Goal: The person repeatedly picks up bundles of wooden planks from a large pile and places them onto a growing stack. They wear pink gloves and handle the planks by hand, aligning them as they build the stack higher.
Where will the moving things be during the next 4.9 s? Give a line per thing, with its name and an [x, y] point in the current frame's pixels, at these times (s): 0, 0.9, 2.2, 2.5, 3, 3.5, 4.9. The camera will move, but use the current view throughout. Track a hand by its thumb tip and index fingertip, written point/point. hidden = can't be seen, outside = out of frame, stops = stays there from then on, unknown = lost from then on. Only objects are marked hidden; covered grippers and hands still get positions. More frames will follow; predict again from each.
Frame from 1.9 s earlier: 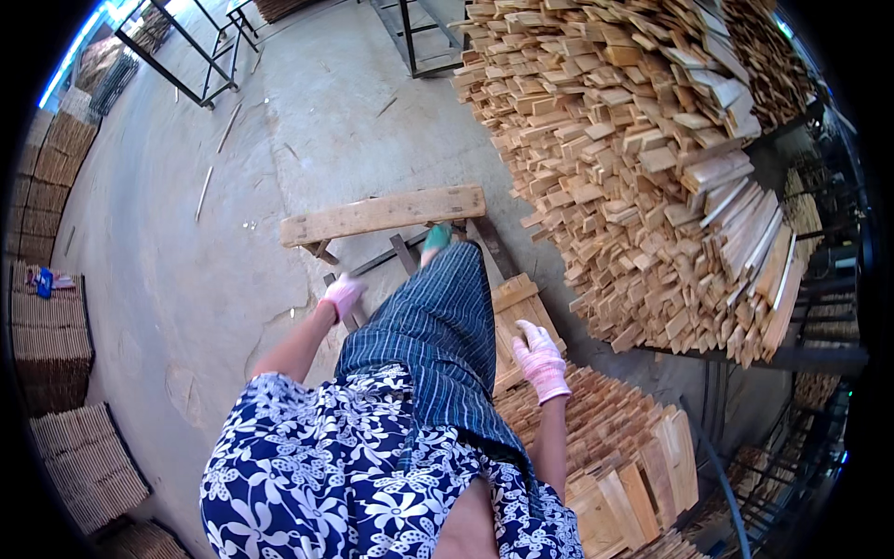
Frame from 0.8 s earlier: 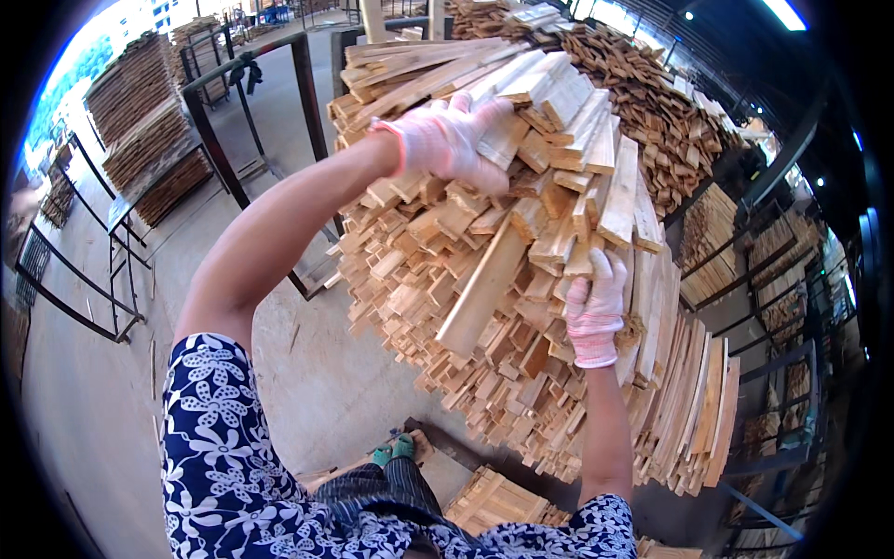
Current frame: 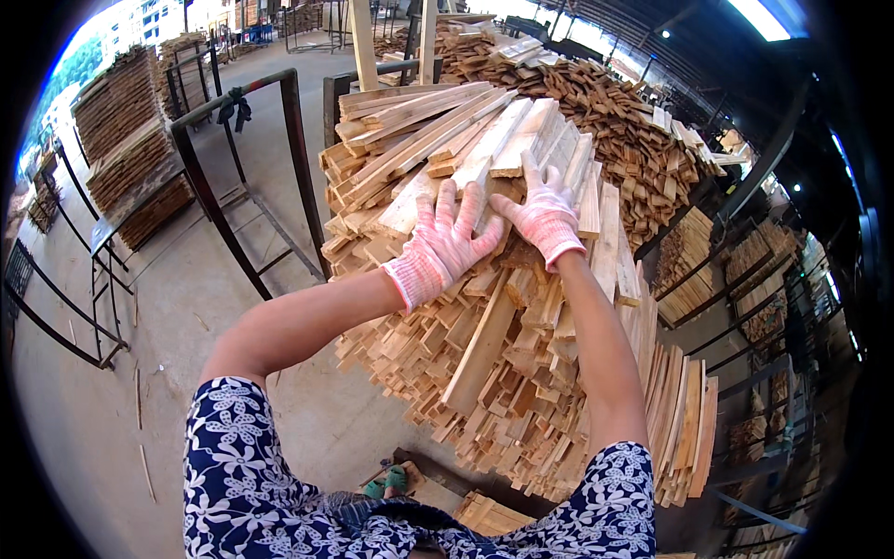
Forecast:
bundle of wide wooden planks: [510, 154] [482, 208] [426, 347] [358, 359] [326, 388] [455, 504] outside
left hand: [465, 248]/[498, 212] [407, 366]/[443, 360] [336, 313]/[381, 329] [313, 305]/[346, 315] [298, 357]/[321, 363] [369, 492]/[379, 479] outside
right hand: [492, 201]/[531, 153] [508, 297]/[533, 248] [484, 366]/[480, 343] [412, 411]/[446, 369] [362, 487]/[428, 419] outside/[510, 529] unknown

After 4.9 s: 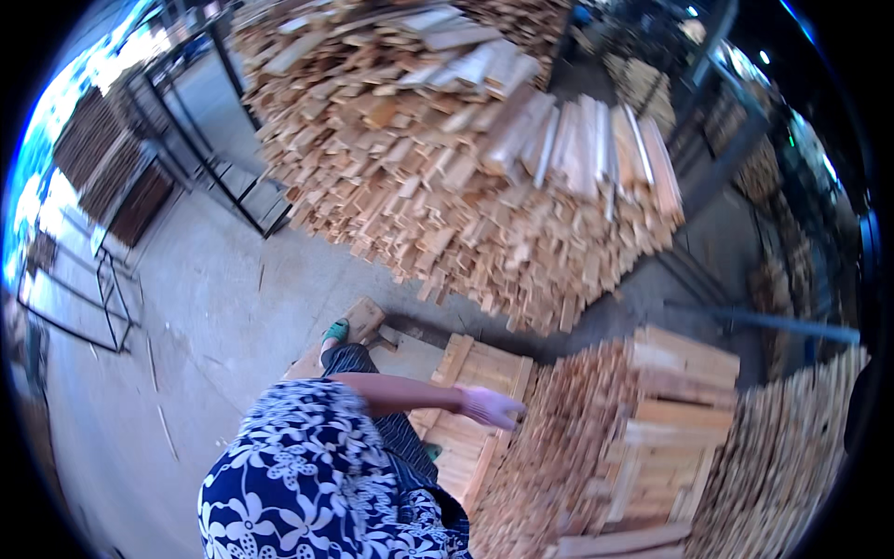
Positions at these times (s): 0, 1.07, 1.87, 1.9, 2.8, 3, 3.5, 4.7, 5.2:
bundle of mixed narrow wooden planks: [482, 67] [399, 7] outside outside [343, 14] [341, 19] [301, 40] [286, 58] [291, 86]
left hand: [506, 429]/[517, 411] [360, 7]/[354, 7] [351, 18]/[348, 11] [351, 19]/[347, 11] [313, 25]/[304, 44] [307, 17]/[308, 33] [255, 41]/[273, 46] [234, 81]/[262, 90] [231, 149]/[253, 157]
right hand: [658, 550]/[680, 551] [450, 6]/[444, 12] outside outside [370, 12]/[397, 18] [370, 16]/[404, 17] [312, 36]/[356, 30] [320, 40]/[329, 56] [320, 85]/[327, 97]

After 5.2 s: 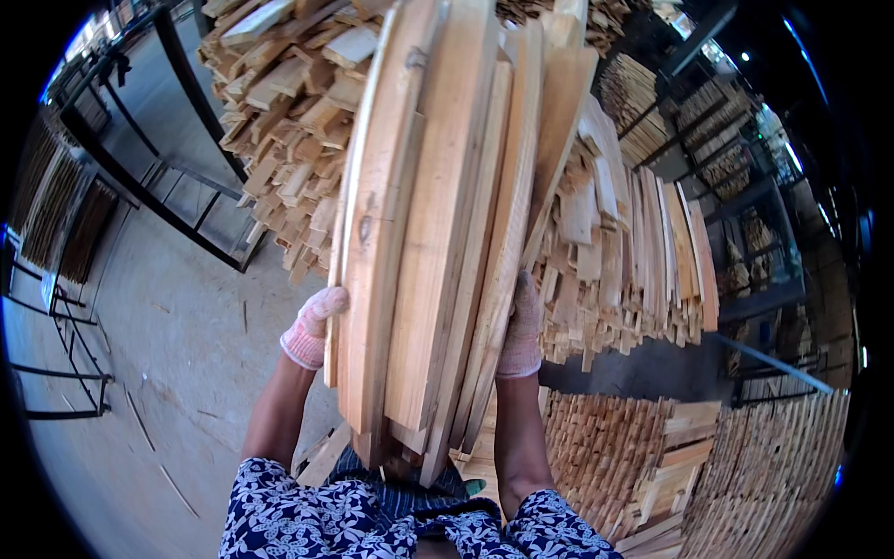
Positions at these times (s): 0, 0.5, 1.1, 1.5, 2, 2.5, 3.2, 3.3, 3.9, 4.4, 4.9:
bundle of mixed narrow wooden planks: [440, 231] [524, 355] [649, 502] [632, 534] [627, 523] [633, 509] stops
bundle of pale wooden planks: hidden hidden hidden hidden hidden hidden hidden hidden [544, 127] [485, 99] [486, 79]
long pale wooden plank: hidden hidden hidden hidden hidden [615, 444] [632, 427] [638, 416] hidden hidden hidden
left hand: [331, 294]/[356, 291] [441, 398]/[457, 383] [628, 463]/[623, 465] [650, 508]/[649, 498] [639, 473]/[651, 465] [674, 449]/[681, 437] [626, 437]/[646, 428] [618, 429]/[639, 417] [519, 359]/[515, 330] [450, 135]/[425, 110] [482, 81]/[442, 60]
right hand: [520, 278]/[494, 259] [603, 436]/[580, 406] [633, 527]/[629, 515] outside outside outside outside [619, 546]/[626, 552] [587, 403]/[588, 385] [537, 181]/[561, 129] [514, 125]/[515, 81]

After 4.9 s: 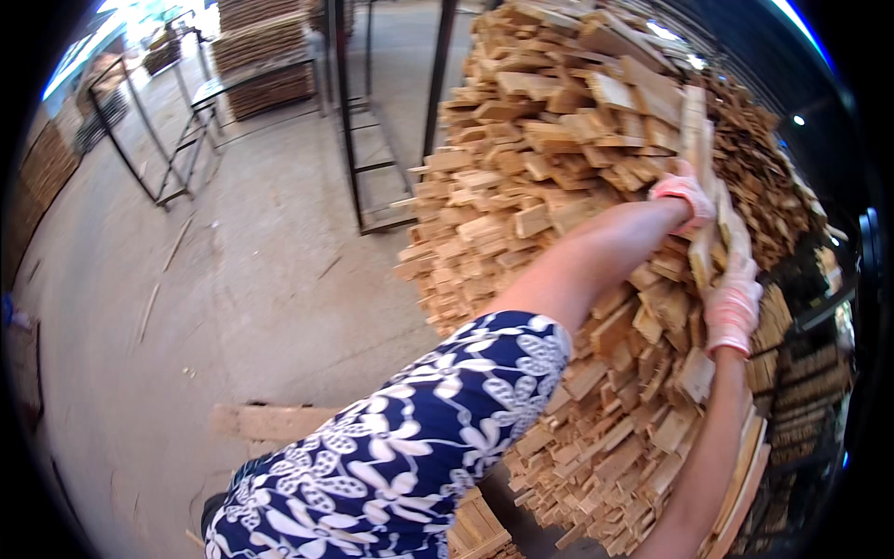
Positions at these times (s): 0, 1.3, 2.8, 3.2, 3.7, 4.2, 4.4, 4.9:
bundle of pale wooden planks: [712, 203] [710, 286] [665, 365] [596, 425] outside hidden hidden hidden
left hand: [702, 207]/[671, 160] [698, 279]/[677, 210] [654, 311]/[645, 310] [536, 360]/[543, 354] [583, 523]/[578, 515] unknown
right hand: [707, 277]/[737, 225] [693, 348]/[706, 295] [702, 436]/[697, 396] [624, 464]/[627, 433] outside unknown

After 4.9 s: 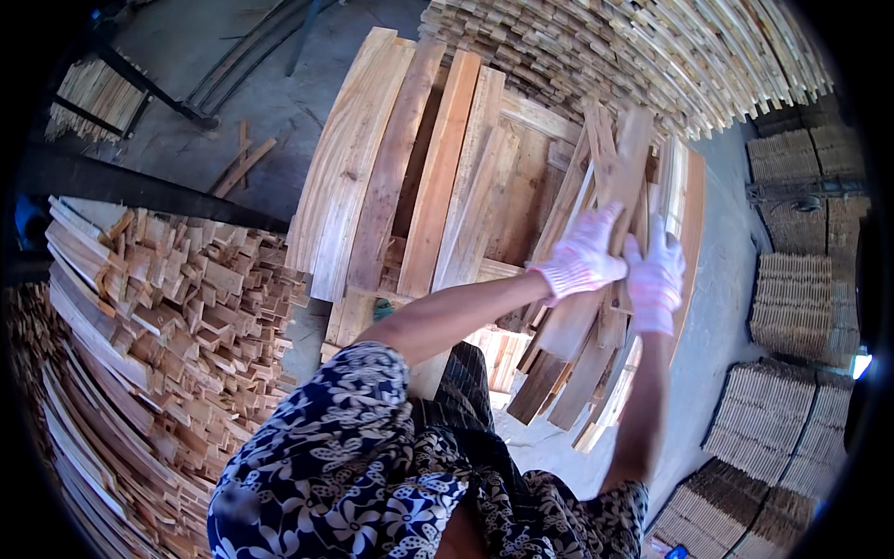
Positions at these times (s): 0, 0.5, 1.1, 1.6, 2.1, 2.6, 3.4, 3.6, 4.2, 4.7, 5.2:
bundle of pale wooden planks: [650, 252] [650, 252] [650, 252] [650, 252] [650, 252] [650, 252] [683, 283] [678, 305] [677, 293] stops
long pale wooden plank: [468, 238] [480, 225] [513, 192] [490, 188] stops
tan wooden plank: [615, 210] [617, 200] [617, 217] [530, 194] [527, 200] [503, 198] stops
small bunch of thin wooden slats: hidden hidden hidden hidden [575, 206] [575, 206] [562, 212] [575, 222] [578, 225] [506, 211] [452, 210]
brown wooden plank: hidden hidden hidden hidden hidden hidden hidden hidden [624, 316] [624, 316] [580, 292]
left hand: [615, 265]/[607, 204] [470, 294]/[476, 239] [515, 217]/[516, 189] [472, 211]/[461, 170] [343, 153]/[324, 148] [466, 180]/[455, 134] [565, 247]/[542, 225] [577, 262]/[545, 235] [591, 262]/[551, 220] [509, 249]/[474, 186] [564, 255]/[557, 232]
right hand: [635, 246]/[668, 221] [591, 230]/[624, 200] [597, 217]/[623, 194] [511, 214]/[538, 195] [519, 201]/[535, 190] [563, 210]/[588, 194] [665, 321]/[693, 310] [683, 320]/[693, 312] [697, 315]/[716, 300] [559, 293]/[579, 264] [579, 295]/[612, 267]

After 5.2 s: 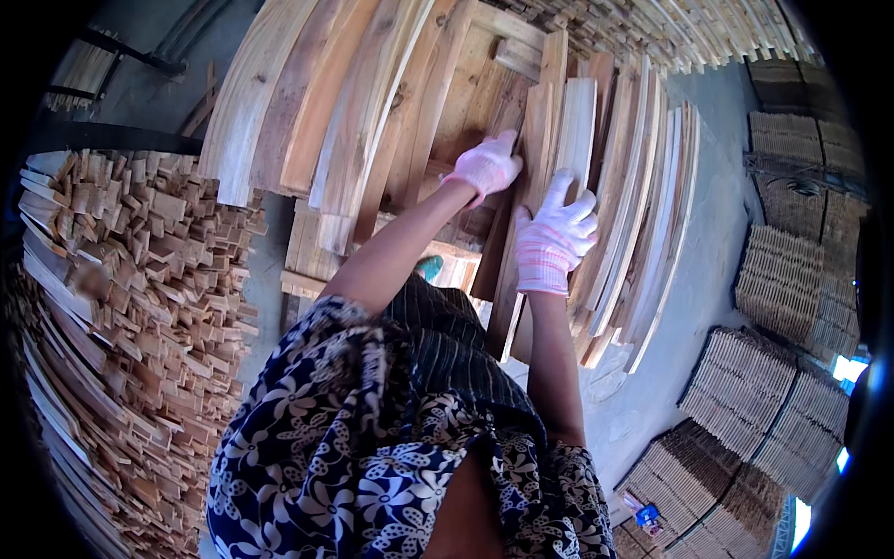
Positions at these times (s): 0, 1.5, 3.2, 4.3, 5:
small bunch of thin wooden slats: [366, 119] [366, 119] [366, 119] [381, 99] [222, 89]
brown wooden plank: [524, 196] [534, 132] [495, 112] [524, 140] [509, 129]
left hand: [517, 163]/[511, 139] [550, 137]/[527, 92] [534, 118]/[528, 83] [418, 96]/[393, 57] [248, 62]/[236, 28]
right hand: [532, 207]/[571, 176] [623, 198]/[652, 166] [519, 183]/[564, 159] [528, 86]/[549, 86] [517, 130]/[543, 120]

